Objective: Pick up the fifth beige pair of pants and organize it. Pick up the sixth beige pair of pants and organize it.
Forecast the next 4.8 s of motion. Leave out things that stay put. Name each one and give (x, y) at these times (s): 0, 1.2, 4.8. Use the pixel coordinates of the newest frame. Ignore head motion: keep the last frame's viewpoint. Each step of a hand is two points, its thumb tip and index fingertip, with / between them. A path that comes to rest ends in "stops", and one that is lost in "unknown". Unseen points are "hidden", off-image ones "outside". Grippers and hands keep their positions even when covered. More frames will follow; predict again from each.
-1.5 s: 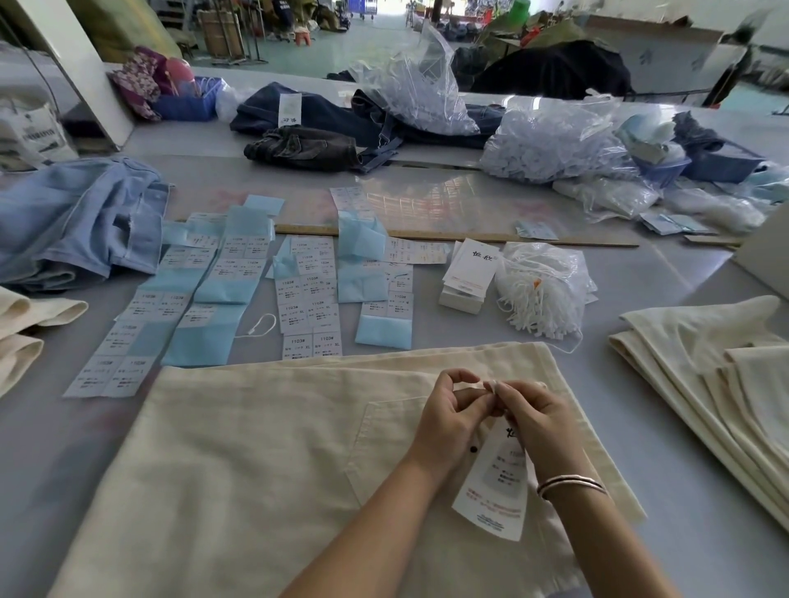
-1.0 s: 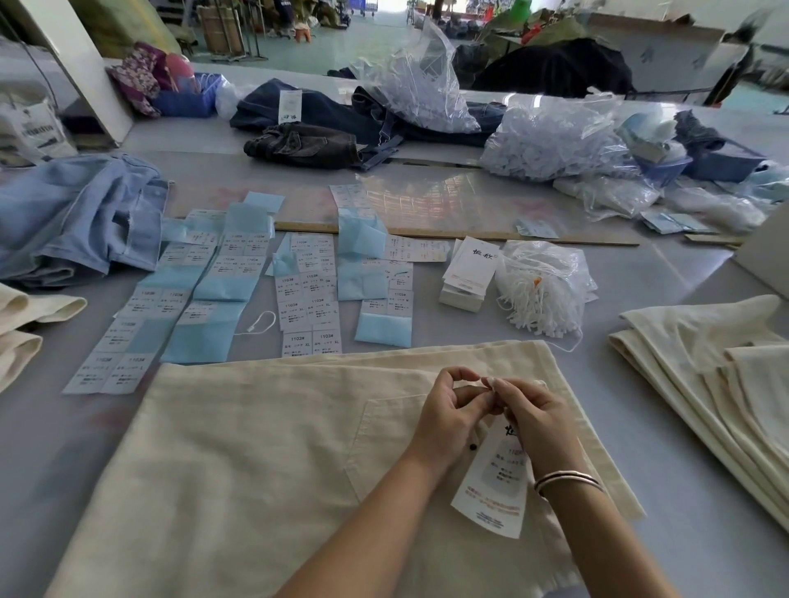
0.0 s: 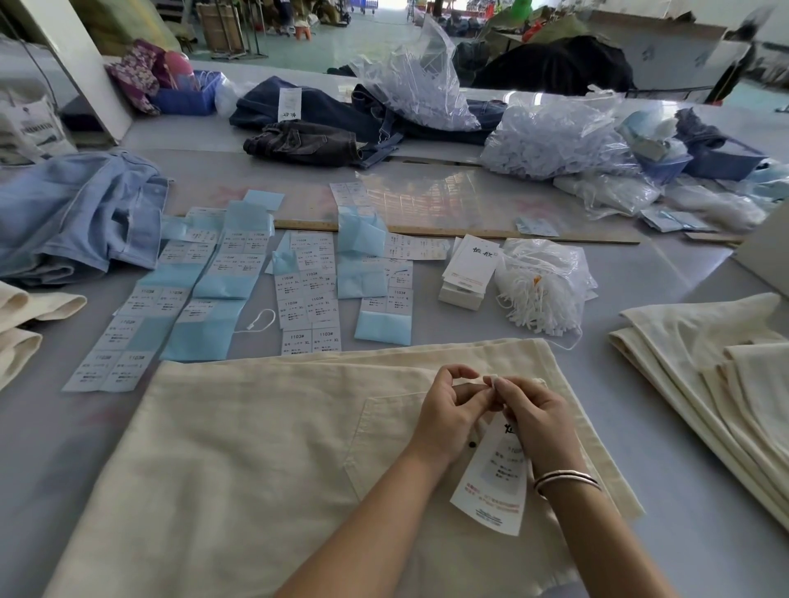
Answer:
beige pants: (22, 308) (22, 308) (264, 401)
left hand: (492, 391)/(478, 378) (487, 385)/(481, 382) outside
right hand: (493, 380)/(483, 383) (492, 384)/(485, 388) (411, 303)/(401, 286)

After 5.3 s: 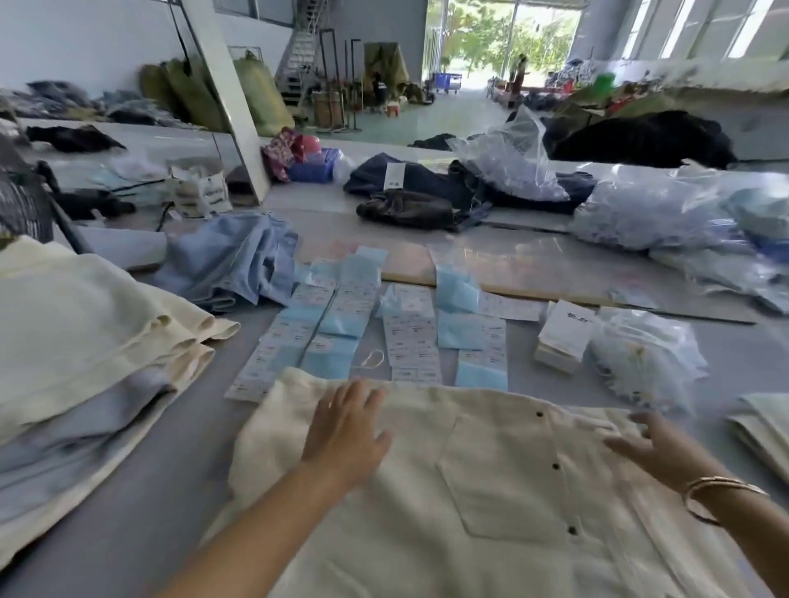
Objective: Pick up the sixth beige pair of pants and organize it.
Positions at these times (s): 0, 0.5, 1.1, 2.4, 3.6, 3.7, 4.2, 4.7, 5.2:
beige pants: (469, 499) (448, 503) (364, 499) (378, 500) (393, 512) (394, 512) (390, 515) (378, 509) (366, 508)
left hand: (384, 424)/(380, 382) (498, 492)/(469, 435) (445, 473)/(447, 454) (443, 472)/(456, 466) (433, 479)/(446, 481) (434, 482)/(450, 482) (435, 494)/(448, 477) (441, 470)/(449, 480) (444, 451)/(436, 495)
right hand: (590, 448)/(620, 434) (624, 477)/(619, 469) (476, 460)/(475, 454) (507, 482)/(504, 484) (504, 470)/(490, 473) (507, 468)/(491, 473) (494, 476)/(485, 473) (473, 487)/(472, 464) (425, 490)/(440, 448)

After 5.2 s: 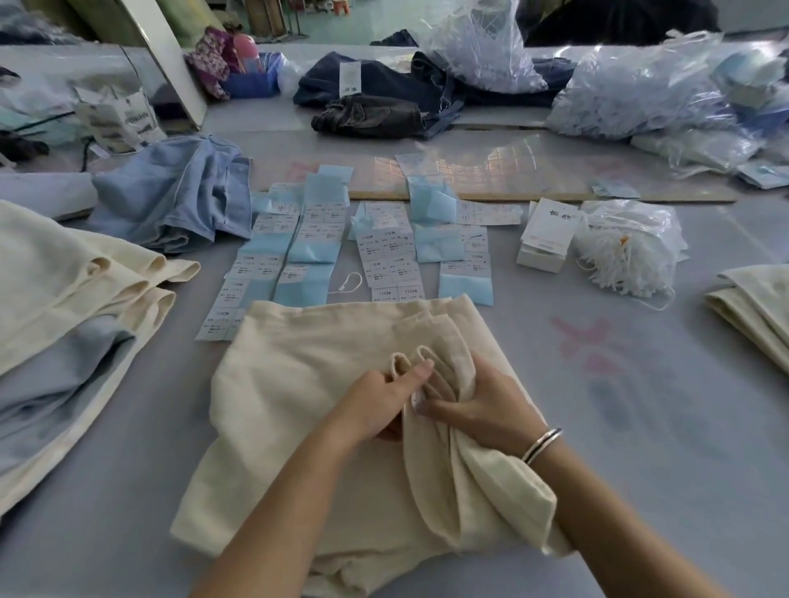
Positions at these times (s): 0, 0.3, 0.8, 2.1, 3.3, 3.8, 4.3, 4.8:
beige pants: (364, 425) (363, 427) (406, 428) (433, 419) stops
white hang tag: (550, 224) (550, 224) (550, 224) (539, 214) (307, 284) (286, 316) stops
left hand: (431, 360)/(428, 402) (411, 397)/(425, 408) (444, 367)/(483, 386) (491, 381)/(486, 344) (302, 269)/(313, 285) (281, 295)/(275, 309) stops
right hand: (416, 399)/(427, 358) (430, 402)/(429, 358) (546, 356)/(531, 353) (551, 234)/(559, 240) (346, 304)/(342, 302) (269, 273)/(274, 273) (271, 269)/(275, 276) (270, 277)/(278, 274)

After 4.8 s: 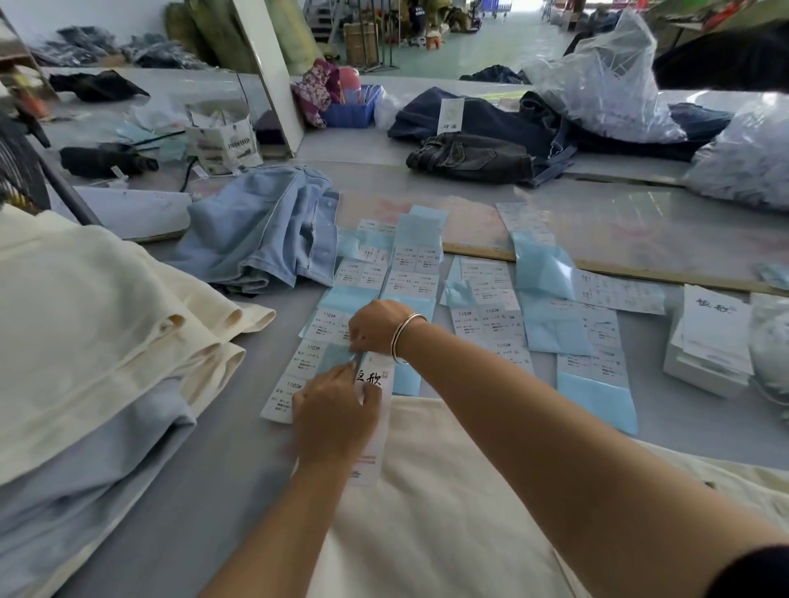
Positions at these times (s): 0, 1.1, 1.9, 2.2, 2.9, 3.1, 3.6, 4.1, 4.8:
white hang tag: (371, 417) (369, 416) (367, 415) (363, 384) (552, 534) (549, 531) (565, 539) (625, 536) (626, 543)
small white sticker label: (351, 329) (348, 331) (399, 260) (492, 306) (584, 533) (584, 543) (585, 556) (610, 552) (640, 548)
left hand: (364, 382)/(356, 385) (361, 384)/(359, 374) (361, 379)/(358, 371) (360, 354)/(365, 353) (534, 484)/(566, 497) (530, 482)/(556, 492) (561, 491)/(578, 491) (653, 488)/(594, 416) (634, 524)/(604, 463)
right hand: (349, 340)/(357, 335) (352, 334)/(358, 336) (423, 263)/(416, 267) (509, 310)/(507, 314) (590, 568)/(610, 561) (591, 572)/(610, 571) (599, 577)/(561, 517) outside outside

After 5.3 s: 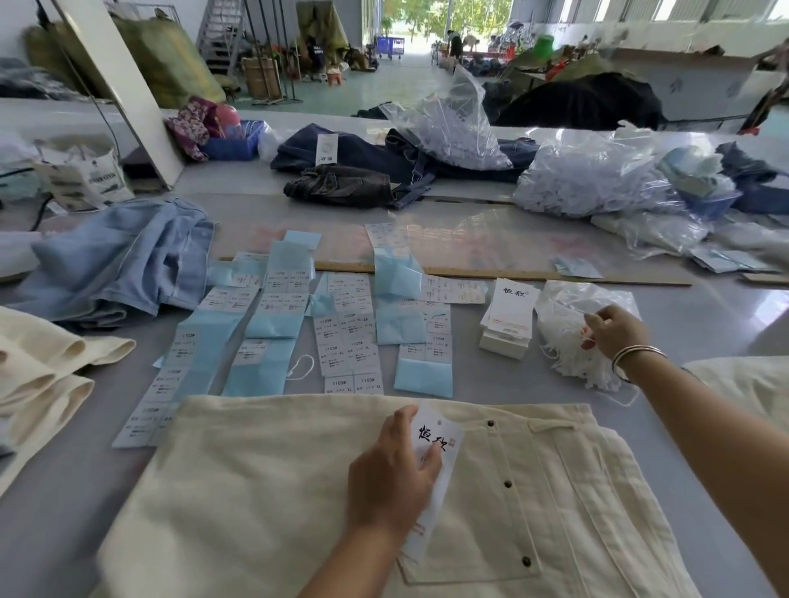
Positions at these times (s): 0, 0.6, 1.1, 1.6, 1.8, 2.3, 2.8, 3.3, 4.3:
white hang tag: (430, 478) (430, 475) (429, 476) (430, 475) (431, 475) (430, 475) (422, 512) (425, 497) (431, 471)
white tag string: hidden hidden hidden hidden hidden hidden hidden (589, 322) (476, 443)
left hand: (439, 456)/(419, 419) (438, 445)/(420, 409) (438, 447)/(420, 413) (435, 442)/(419, 409) (435, 440)/(420, 407) (437, 438)/(423, 406) (435, 451)/(429, 439) (576, 359)/(595, 326) (442, 479)/(426, 441)
right hand: (588, 315)/(585, 329) (590, 315)/(587, 312) (570, 313)/(583, 327) (577, 312)/(586, 319) (579, 324)/(579, 335) (580, 317)/(582, 321) (595, 321)/(592, 329) (592, 329)/(584, 332) (476, 468)/(457, 418)

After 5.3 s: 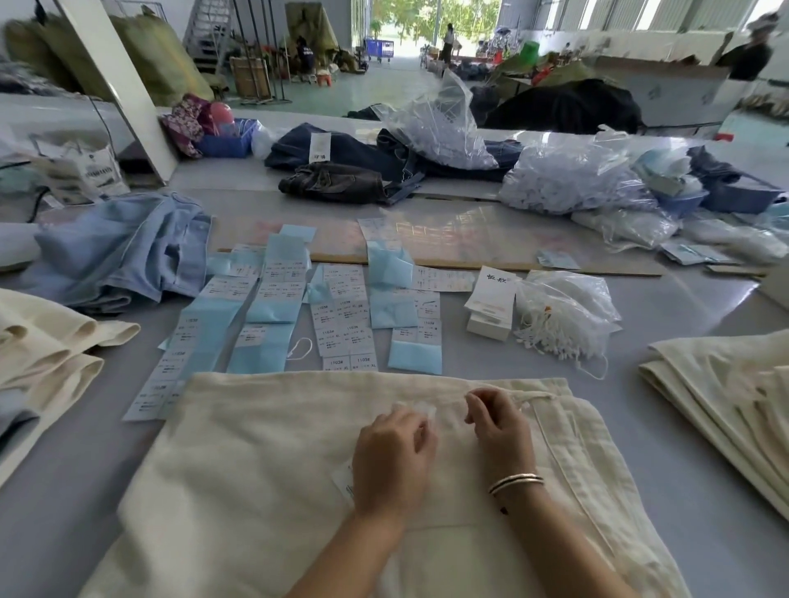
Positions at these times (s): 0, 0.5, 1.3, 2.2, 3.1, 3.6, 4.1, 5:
white hang tag: (388, 454) (422, 431) (409, 474) (408, 452) (493, 470) (493, 471) (488, 457) (518, 476)
small white sticker label: hidden hidden (413, 470) (405, 453) (489, 470) (490, 469) (485, 455) (522, 473)
white tag string: (470, 399) (439, 408) (434, 413) (468, 398) (536, 400) (526, 393) stops
left hand: (434, 420)/(428, 433) (419, 419)/(427, 424) (435, 415)/(433, 413) (436, 395)/(437, 399) (530, 382)/(522, 381) (521, 382)/(522, 374) (502, 364)/(506, 373) (520, 393)/(528, 388)
right hand: (466, 400)/(465, 406) (439, 413)/(437, 414) (438, 417)/(438, 418) (492, 390)/(483, 385) (537, 403)/(536, 415) (534, 405)/(537, 419) (553, 408)/(546, 396) (553, 385)/(540, 381)

